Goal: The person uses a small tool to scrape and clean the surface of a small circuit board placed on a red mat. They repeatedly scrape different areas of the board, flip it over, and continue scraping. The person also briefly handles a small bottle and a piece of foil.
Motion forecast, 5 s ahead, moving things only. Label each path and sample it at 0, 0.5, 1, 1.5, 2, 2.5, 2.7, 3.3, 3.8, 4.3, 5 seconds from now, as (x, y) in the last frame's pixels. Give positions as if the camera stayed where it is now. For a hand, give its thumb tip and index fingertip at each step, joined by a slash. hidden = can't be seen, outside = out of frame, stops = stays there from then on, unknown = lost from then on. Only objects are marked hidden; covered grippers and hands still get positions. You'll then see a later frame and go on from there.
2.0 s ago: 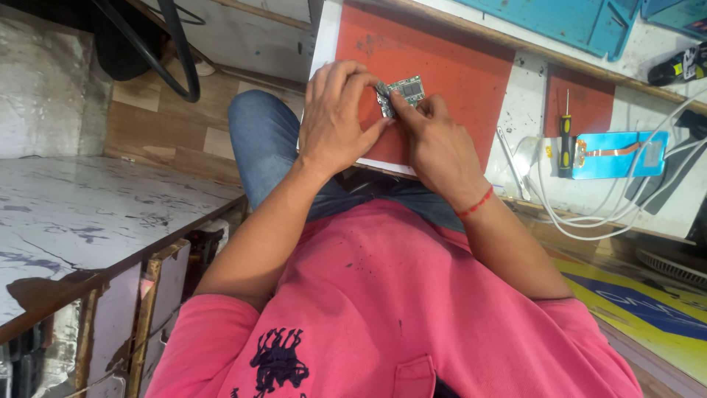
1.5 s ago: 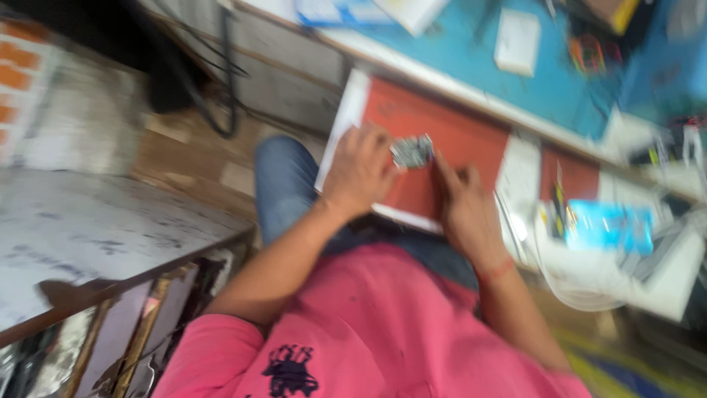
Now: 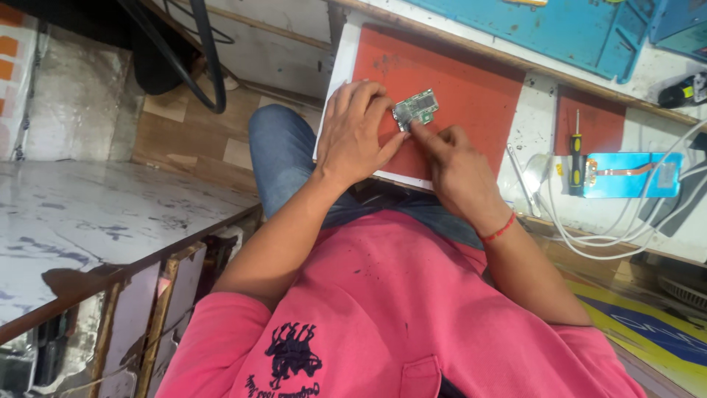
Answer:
purple toothbrush: (410, 119) (408, 121) (407, 126) (420, 132) (421, 122) (414, 124) (426, 110) (411, 128) (412, 133) (412, 124) (407, 123)
small green circuit board: (415, 109) (419, 111) (416, 114) (419, 124) (418, 118) (417, 117) (415, 117) (420, 114) stops
left hand: (402, 137)/(386, 105) (402, 138)/(387, 106) (403, 138)/(388, 108) (407, 150)/(390, 119) (405, 143)/(390, 113) (405, 140)/(391, 107) (405, 141)/(390, 108) (404, 141)/(393, 106) (402, 139)/(390, 104) stops

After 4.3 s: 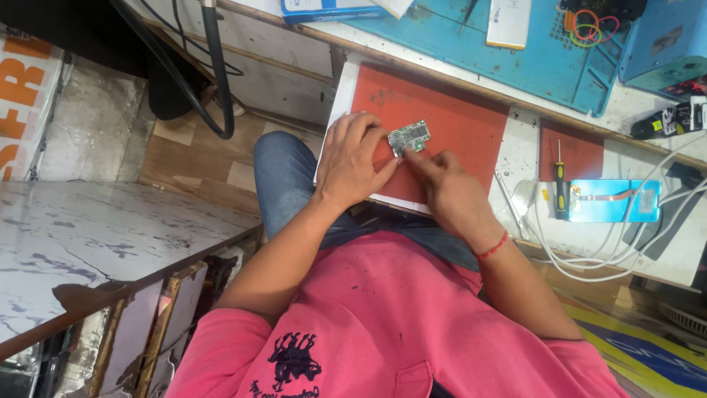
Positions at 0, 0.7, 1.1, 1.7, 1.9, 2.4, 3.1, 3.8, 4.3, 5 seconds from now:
purple toothbrush: (404, 148) (399, 147) (424, 127) (413, 138) (423, 123) (420, 121) (418, 122) (414, 135) (417, 124) (422, 131)
right hand: (433, 171)/(414, 144) (434, 169)/(411, 142) (442, 163)/(425, 136) (432, 164)/(416, 138) (437, 165)/(423, 136) (435, 160)/(421, 135) (432, 160)/(420, 134) (432, 163)/(419, 137) (433, 158)/(418, 132) (436, 164)/(427, 134)

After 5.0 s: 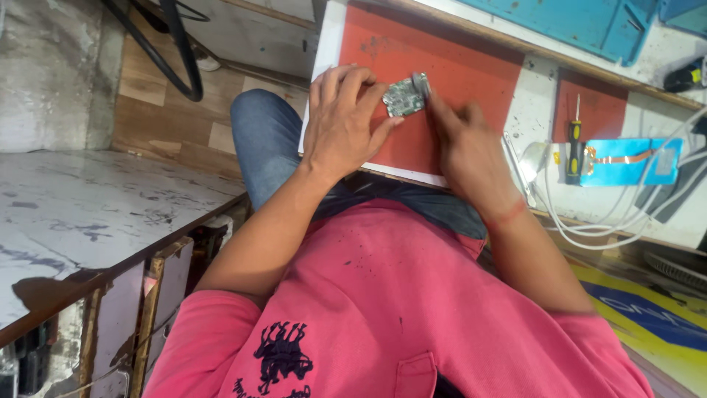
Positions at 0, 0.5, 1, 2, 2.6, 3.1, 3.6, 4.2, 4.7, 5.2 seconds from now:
purple toothbrush: (424, 88) (421, 82) (413, 116) (376, 110) (378, 115) (384, 106) (382, 100) (374, 104) (398, 109) (369, 100)
small green circuit board: (405, 96) (405, 92) (404, 91) (400, 99) (393, 89) (404, 88) (401, 95) (402, 90) stops
left hand: (398, 124)/(384, 88) (398, 118)/(383, 82) (412, 138)/(401, 107) (354, 133)/(367, 105) (358, 129)/(366, 113) (368, 125)/(373, 110) (364, 122)/(369, 105) (356, 121)/(362, 108) (378, 127)/(388, 110) (358, 119)/(356, 107)
right hand: (440, 127)/(429, 92) (439, 122)/(426, 88) (422, 129)/(421, 114) (409, 118)/(416, 81) (402, 109)/(409, 68) (408, 112)/(417, 73) (411, 113)/(420, 72) (407, 109)/(418, 68) stops

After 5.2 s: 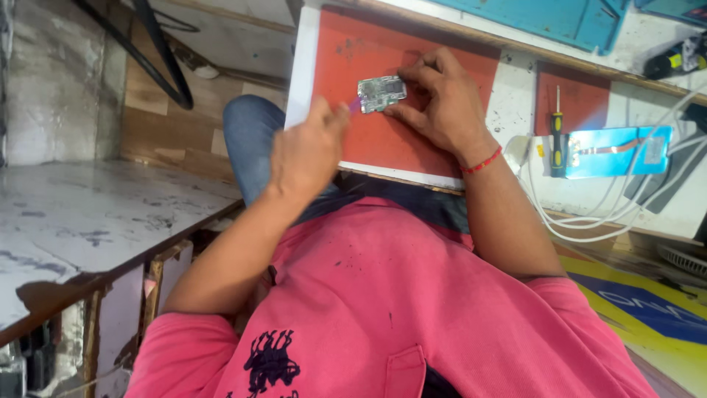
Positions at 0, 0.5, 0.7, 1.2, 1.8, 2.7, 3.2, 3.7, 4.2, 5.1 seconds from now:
purple toothbrush: (355, 105) (355, 106) (360, 108) (369, 96) (373, 104) (360, 110) (357, 105) (363, 114) (364, 96) (350, 103)
left hand: (344, 124)/(342, 113) (345, 129)/(348, 117) (349, 126)/(353, 117) (362, 117)/(363, 108) (360, 123)/(368, 108) (349, 133)/(352, 121) (344, 121)/(348, 108) (351, 130)/(356, 117) (354, 116)/(359, 110) (340, 124)/(346, 117)

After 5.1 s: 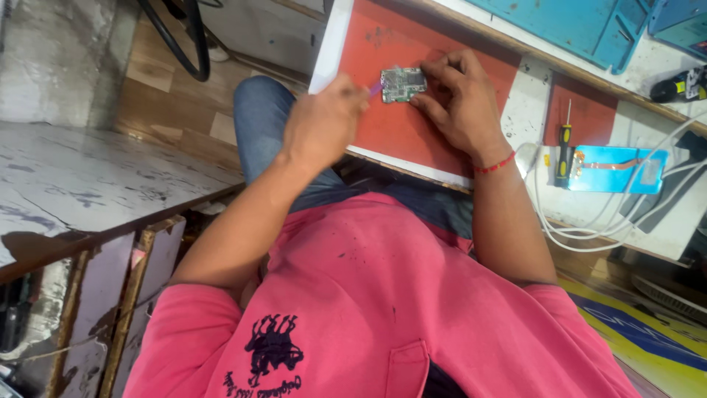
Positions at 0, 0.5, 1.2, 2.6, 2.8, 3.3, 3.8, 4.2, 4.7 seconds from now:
purple toothbrush: (374, 88) (387, 104) (391, 97) (392, 111) (383, 95) (391, 108) (386, 91) (365, 99) (412, 102)
left hand: (363, 108)/(368, 103) (366, 119)/(374, 110) (373, 116)/(377, 106) (376, 125)/(382, 113) (370, 113)/(373, 102) (369, 123)/(380, 109) (375, 113)/(376, 101) (365, 91)/(381, 84) (389, 100)/(382, 60)
right hand: (413, 100)/(421, 64) (414, 102)/(421, 66) (421, 100)/(430, 62) (418, 103)/(427, 66) (417, 103)/(426, 68) (416, 104)/(420, 66) (414, 102)/(418, 66) (406, 107)/(416, 85) (413, 122)/(410, 106)

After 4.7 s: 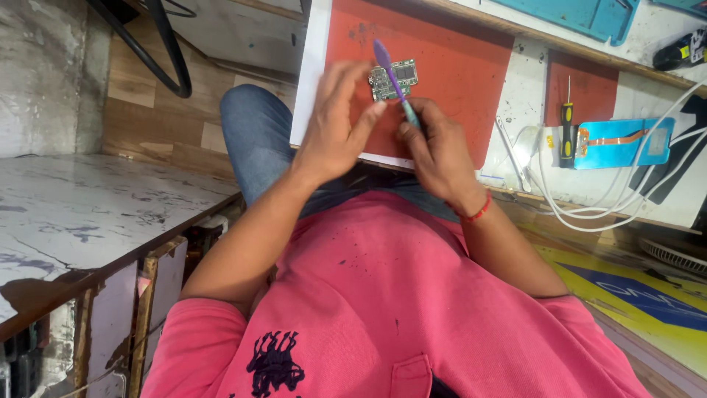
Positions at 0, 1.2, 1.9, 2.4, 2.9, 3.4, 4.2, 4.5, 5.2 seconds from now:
purple toothbrush: (404, 103) (390, 98) (387, 103) (406, 90) (405, 72) (413, 70) (374, 96) (379, 100) (378, 93)
small green circuit board: (393, 80) (389, 82) (392, 81) (392, 80) (390, 85) (385, 79) stops
left hand: (380, 103)/(369, 63) (382, 106)/(357, 79) (378, 110)/(364, 76) (379, 107)/(364, 77) (380, 109)/(360, 81) (371, 107)/(350, 84) (368, 106)/(348, 68) (364, 105)/(345, 73) (367, 104)/(347, 76)
right hand: (407, 123)/(403, 106) (420, 134)/(398, 101) (415, 132)/(396, 103) (436, 134)/(412, 93) (432, 123)/(417, 89) (435, 114)/(421, 78) (403, 126)/(382, 94) (412, 130)/(390, 99) (406, 123)/(384, 91)

